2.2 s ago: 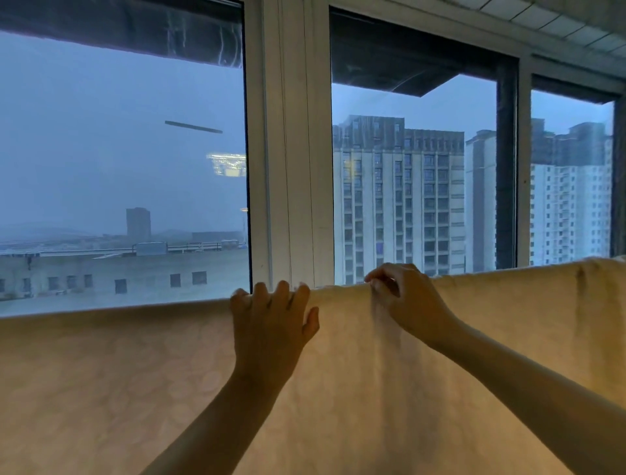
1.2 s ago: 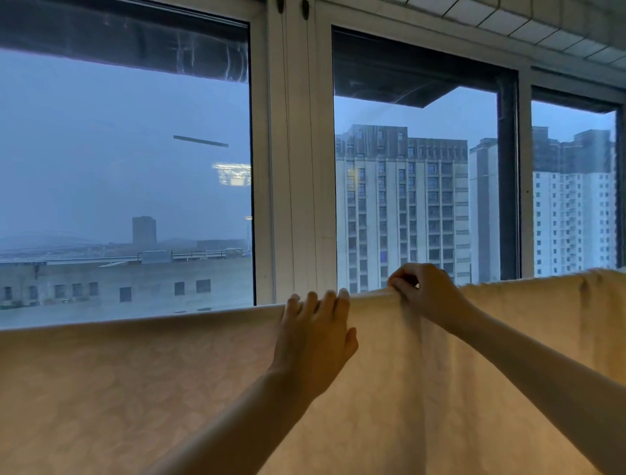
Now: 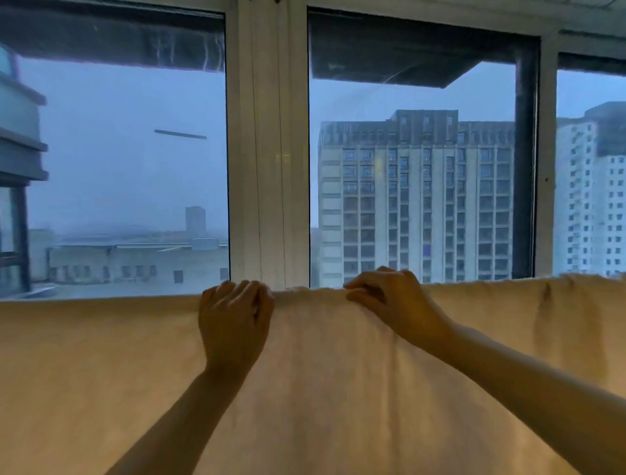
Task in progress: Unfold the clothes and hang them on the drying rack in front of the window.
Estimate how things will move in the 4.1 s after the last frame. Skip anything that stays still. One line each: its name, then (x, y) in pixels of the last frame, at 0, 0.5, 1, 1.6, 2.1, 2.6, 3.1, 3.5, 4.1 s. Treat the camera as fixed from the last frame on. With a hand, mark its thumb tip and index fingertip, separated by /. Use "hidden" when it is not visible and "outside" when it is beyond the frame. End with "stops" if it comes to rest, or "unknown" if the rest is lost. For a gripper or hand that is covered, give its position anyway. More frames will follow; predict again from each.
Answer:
beige patterned bed sheet: (318, 382) (329, 382) (365, 379) (375, 380) (409, 380) (459, 378) (477, 386) (495, 376) (503, 369)
left hand: (262, 279)/(263, 300) (297, 292)/(293, 291) (368, 309)/(344, 293) (358, 303)/(335, 297) (423, 306)/(398, 285) (457, 301)/(436, 283) (448, 299)/(428, 283) (478, 300)/(447, 282) (513, 303)/(484, 278)
right hand: (350, 290)/(344, 285) (370, 271)/(368, 276) (400, 273)/(407, 291) (440, 260)/(437, 266) (456, 268)/(452, 271) (476, 273)/(470, 275) (491, 272)/(492, 277) (530, 254)/(532, 257) (549, 272)/(540, 266)

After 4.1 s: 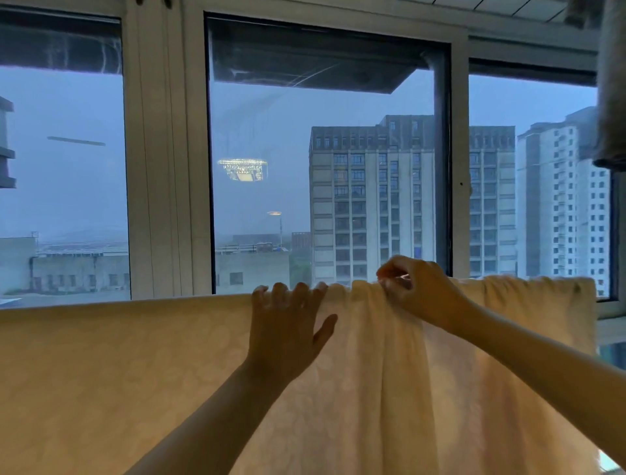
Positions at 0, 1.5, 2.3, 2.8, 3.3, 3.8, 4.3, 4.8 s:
beige patterned bed sheet: (318, 384) (354, 362) (399, 350) (389, 358) (386, 359) (390, 366) (427, 366) (448, 344)
left hand: (334, 314)/(318, 288) (363, 308)/(344, 290) (379, 292)/(360, 292) (385, 293)/(361, 293) (387, 290)/(357, 294) (398, 297)/(375, 287) (456, 299)/(428, 290) (451, 292)/(426, 295)
right hand: (381, 280)/(375, 274) (407, 257)/(405, 260) (407, 274)/(395, 271) (438, 253)/(427, 256) (424, 282)/(419, 280) (440, 265)/(436, 268) (469, 270)/(455, 268) (467, 270)/(458, 274)

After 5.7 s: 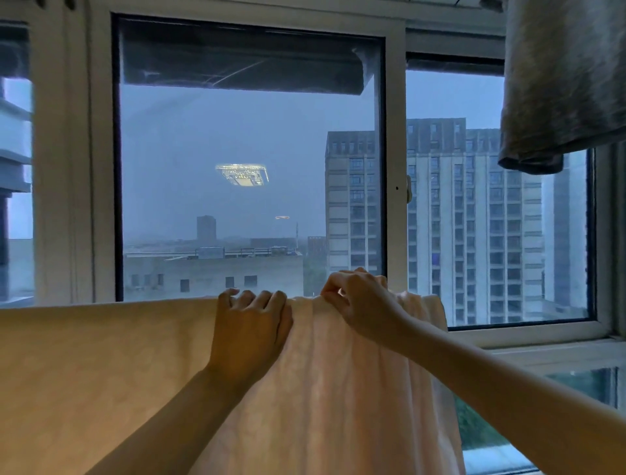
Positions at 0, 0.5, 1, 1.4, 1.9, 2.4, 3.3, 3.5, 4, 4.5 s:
beige patterned bed sheet: (259, 392) (285, 396) (282, 404) (294, 407) (315, 400) (323, 403) (309, 411) (308, 414) (307, 406) (280, 426)
left hand: (286, 305)/(279, 309) (328, 316)/(318, 300) (331, 316)/(316, 301) (354, 325)/(344, 295) (369, 322)/(351, 302) (368, 317)/(353, 304) (350, 302)/(344, 307) (349, 291)/(345, 301) (346, 282)/(346, 294) (351, 306)/(346, 304)
right hand: (323, 291)/(321, 293) (345, 281)/(343, 282) (354, 292)/(351, 293) (375, 278)/(374, 284) (384, 301)/(374, 291) (436, 290)/(430, 290) (422, 315)/(421, 308) (433, 311)/(429, 310) (427, 299)/(423, 302) (419, 293)/(417, 283)

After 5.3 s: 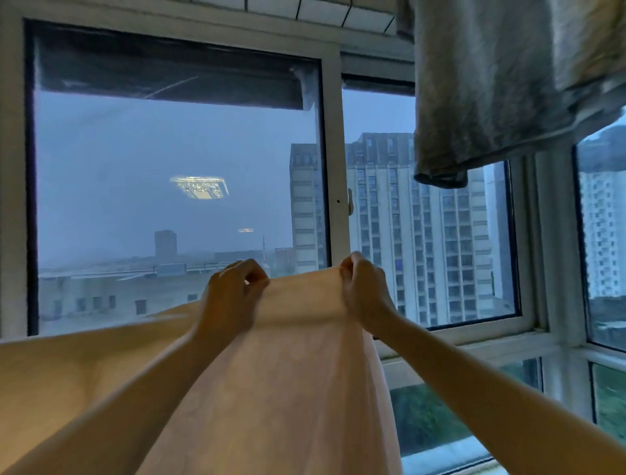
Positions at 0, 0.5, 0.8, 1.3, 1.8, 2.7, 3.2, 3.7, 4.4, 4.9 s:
beige patterned bed sheet: (235, 392) (197, 398) (138, 426) (61, 469) outside outside outside outside outside outside
left hand: (264, 282)/(264, 287) (242, 319)/(242, 323) (184, 332)/(182, 323) (17, 360)/(29, 339) outside outside outside outside outside outside
right hand: (348, 266)/(341, 274) (299, 301)/(302, 315) (246, 315)/(254, 325) (147, 337)/(154, 326) (37, 337)/(45, 334) (38, 336)/(33, 345) (8, 339)/(14, 332) outside outside outside

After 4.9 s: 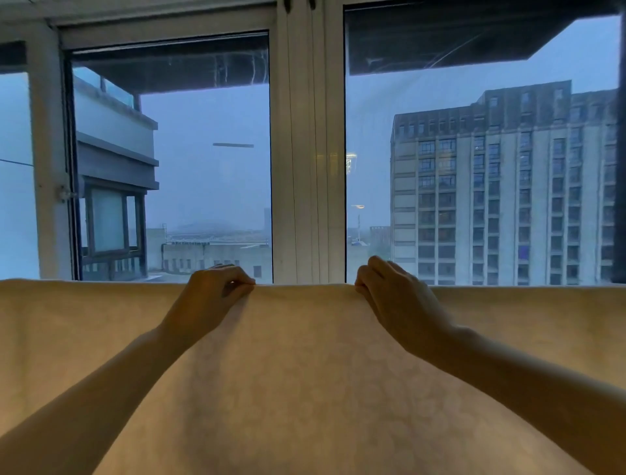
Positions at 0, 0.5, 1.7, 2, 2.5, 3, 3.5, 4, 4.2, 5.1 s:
beige patterned bed sheet: (313, 380) (314, 387) (181, 377) (140, 372) (119, 355) (117, 364) (110, 357) (62, 353) (48, 354) (4, 359)
left hand: (250, 290)/(256, 284) (250, 298)/(253, 294) (145, 293)/(152, 285) (113, 290)/(127, 280) (79, 263)/(86, 260) (86, 301)/(106, 297) (66, 281)/(77, 278) (2, 281)/(26, 273) outside outside
right hand: (364, 291)/(363, 292) (360, 299)/(357, 295) (187, 289)/(196, 276) (169, 286)/(175, 285) (167, 255)/(165, 260) (149, 289)/(148, 273) (125, 290)/(127, 278) (51, 289)/(61, 281) (26, 284)/(38, 282) (11, 293)/(7, 297)

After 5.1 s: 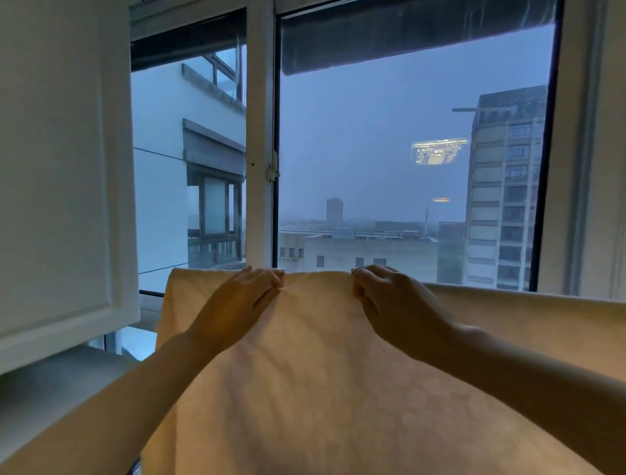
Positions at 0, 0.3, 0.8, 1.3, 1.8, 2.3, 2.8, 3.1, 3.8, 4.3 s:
beige patterned bed sheet: (372, 380) (368, 376) (310, 359) (267, 340) (246, 335) (234, 345) (242, 345) (240, 350) (271, 358) (294, 368)
left hand: (282, 289)/(284, 288) (259, 279)/(263, 270) (200, 273)/(207, 267) (169, 268)/(185, 279) (149, 255)/(152, 257) (152, 285)/(158, 282) (165, 272)/(171, 280) (170, 268)/(174, 275) (203, 273)/(216, 269) (201, 271)/(209, 271)
right hand: (359, 290)/(357, 295) (340, 280)/(333, 270) (266, 272)/(270, 269) (225, 269)/(226, 271) (224, 245)/(223, 253) (209, 268)/(213, 275) (219, 256)/(220, 263) (219, 255)/(222, 264) (267, 272)/(282, 278) (298, 275)/(324, 280)

